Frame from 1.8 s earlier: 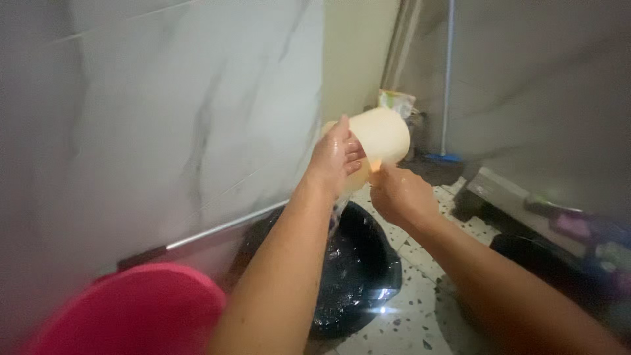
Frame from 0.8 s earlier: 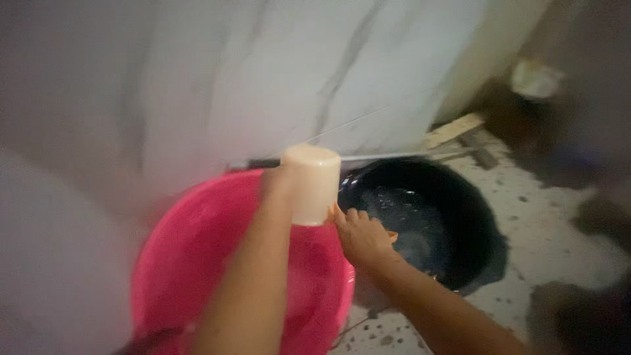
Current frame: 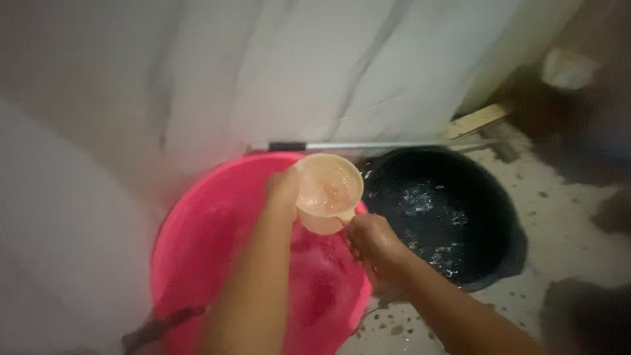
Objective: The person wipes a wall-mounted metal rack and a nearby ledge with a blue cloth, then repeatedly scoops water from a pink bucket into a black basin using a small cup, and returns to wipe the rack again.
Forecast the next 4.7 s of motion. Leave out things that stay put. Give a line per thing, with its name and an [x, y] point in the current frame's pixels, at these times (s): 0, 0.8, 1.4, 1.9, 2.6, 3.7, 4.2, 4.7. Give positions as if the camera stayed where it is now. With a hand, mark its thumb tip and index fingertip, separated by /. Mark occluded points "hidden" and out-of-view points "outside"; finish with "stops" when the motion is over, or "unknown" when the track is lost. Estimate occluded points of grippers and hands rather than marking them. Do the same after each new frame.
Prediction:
cream plastic dipper cup with handle: [327, 191] outside [493, 139] [330, 229] [446, 182] outside [363, 200] [341, 263]
left hand: [294, 170]/[296, 177] outside [455, 139]/[432, 126] [298, 250]/[297, 235] [389, 175]/[390, 166] [567, 125]/[537, 106] [324, 216]/[322, 212] [310, 255]/[309, 250]
right hand: [353, 228]/[351, 238] outside [527, 209]/[513, 197] [357, 272]/[345, 263] [495, 227]/[491, 231] outside [399, 259]/[403, 245] [367, 286]/[368, 291]

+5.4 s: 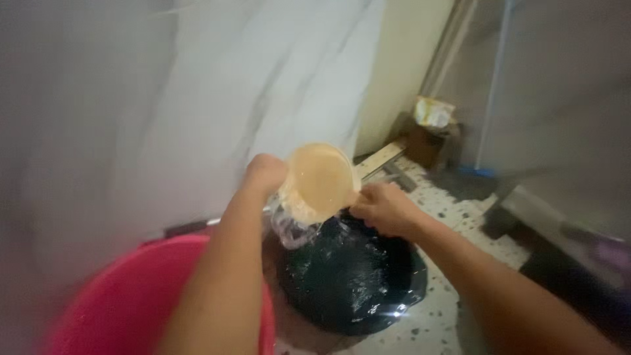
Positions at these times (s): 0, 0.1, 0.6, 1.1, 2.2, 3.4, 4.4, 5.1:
cream plastic dipper cup with handle: [319, 181] [346, 169] [428, 106] [379, 122] [218, 277] [452, 74] [274, 251] [296, 215]
left hand: [283, 165]/[278, 170] [317, 145]/[306, 159] [392, 91]/[378, 113] [335, 136]/[336, 148] [186, 265]/[186, 264] [399, 78]/[391, 100] [236, 254]/[237, 256] [256, 203]/[252, 206]
right hand: [352, 208]/[357, 211] [374, 188]/[389, 196] [457, 150]/[461, 152] [416, 173]/[420, 171] [244, 290]/[246, 303] [477, 136]/[489, 125] [308, 274]/[305, 269] [332, 232]/[330, 237]

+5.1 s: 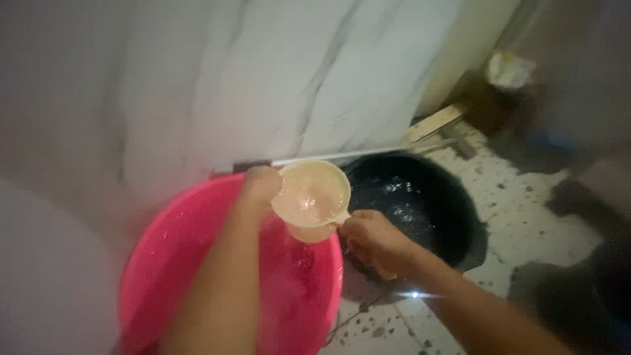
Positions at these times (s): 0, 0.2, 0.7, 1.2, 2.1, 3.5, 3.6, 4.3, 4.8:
cream plastic dipper cup with handle: [312, 199] [358, 169] [538, 94] [507, 101] [278, 274] [551, 98] [545, 97] [322, 191] [307, 262]
left hand: [276, 179]/[272, 181] [321, 158]/[320, 160] [479, 61]/[444, 89] [447, 87]/[425, 115] [243, 250]/[245, 250] [455, 133]/[460, 114] [455, 137]/[459, 118] [284, 203]/[276, 205] [273, 254]/[271, 250]
right hand: [341, 227]/[339, 231] [396, 201]/[396, 207] [577, 144]/[576, 144] [575, 169]/[568, 163] [290, 289]/[300, 289] [596, 176]/[591, 173] [594, 182]/[594, 183] [362, 251]/[367, 243] [330, 291]/[331, 291]

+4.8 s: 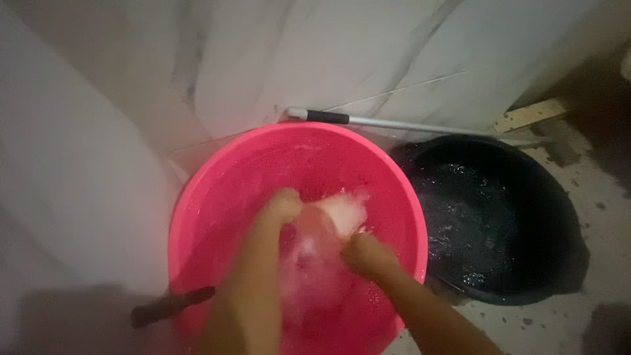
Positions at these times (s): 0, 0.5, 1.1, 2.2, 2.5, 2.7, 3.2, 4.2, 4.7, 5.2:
cream plastic dipper cup with handle: [329, 221] [346, 208] outside [378, 179] [351, 222] [344, 233] [394, 226] outside outside [388, 239]
left hand: [297, 207]/[296, 203] [313, 168]/[308, 168] [576, 111]/[568, 103] [343, 150]/[338, 165] [318, 198]/[314, 206] [311, 206]/[308, 217] [354, 168]/[345, 184] outside [555, 124]/[522, 144] [348, 205]/[341, 216]
right hand: [347, 254]/[349, 254] [394, 255]/[384, 261] outside [416, 253]/[423, 235] [377, 265]/[376, 252] [363, 263]/[364, 264] [445, 293]/[434, 294] outside outside [414, 278]/[411, 267]

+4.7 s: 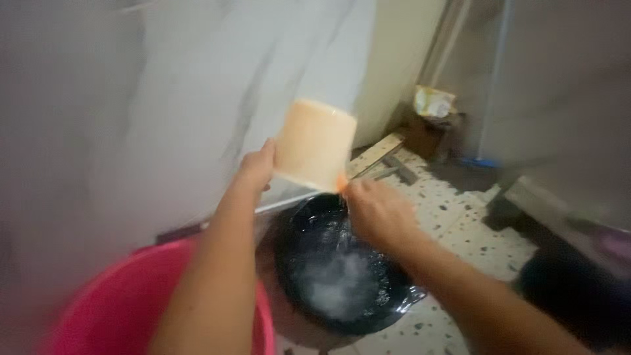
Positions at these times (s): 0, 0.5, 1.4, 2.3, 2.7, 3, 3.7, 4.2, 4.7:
cream plastic dipper cup with handle: [315, 145] [215, 266] [269, 207] [472, 58] [360, 111] [232, 217] [202, 302] [273, 218] [428, 130]
left hand: [270, 142]/[273, 160] [182, 250]/[187, 263] [229, 163]/[240, 182] [410, 36]/[386, 64] [308, 100]/[300, 124] [206, 189]/[204, 205] [151, 264]/[155, 278] [241, 186]/[226, 176] [383, 93]/[364, 125]
right hand: [362, 202]/[356, 197] [243, 290]/[242, 282] [305, 243]/[306, 247] [516, 129]/[517, 127] [417, 170]/[409, 164] [281, 264]/[277, 251] [232, 312]/[239, 319] [317, 246]/[318, 255] [469, 157]/[488, 165]

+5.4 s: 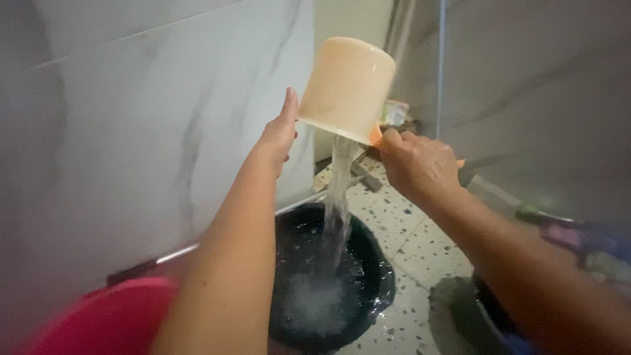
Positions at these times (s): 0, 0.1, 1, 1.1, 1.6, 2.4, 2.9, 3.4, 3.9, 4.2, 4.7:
cream plastic dipper cup with handle: [347, 91] [304, 118] [158, 322] [149, 324] [230, 231] [394, 106] [290, 153] [204, 263] [199, 304] [195, 281] [316, 177]
left hand: [289, 97]/[292, 119] [256, 121]/[255, 133] [104, 284]/[103, 291] [112, 277]/[117, 290] [195, 191]/[199, 206] [336, 92]/[337, 111] [239, 145]/[236, 171] [171, 238]/[173, 252] [158, 255]/[159, 267] [156, 241]/[156, 254] [275, 141]/[274, 157]
right hand: [385, 152]/[391, 153] [346, 172]/[351, 175] [184, 332]/[191, 335] [187, 333]/[189, 341] [263, 255]/[269, 265] [435, 154]/[435, 149] [348, 201]/[340, 191] [241, 290]/[236, 275] [227, 309]/[233, 317] [227, 294]/[229, 302] [356, 203]/[364, 208]

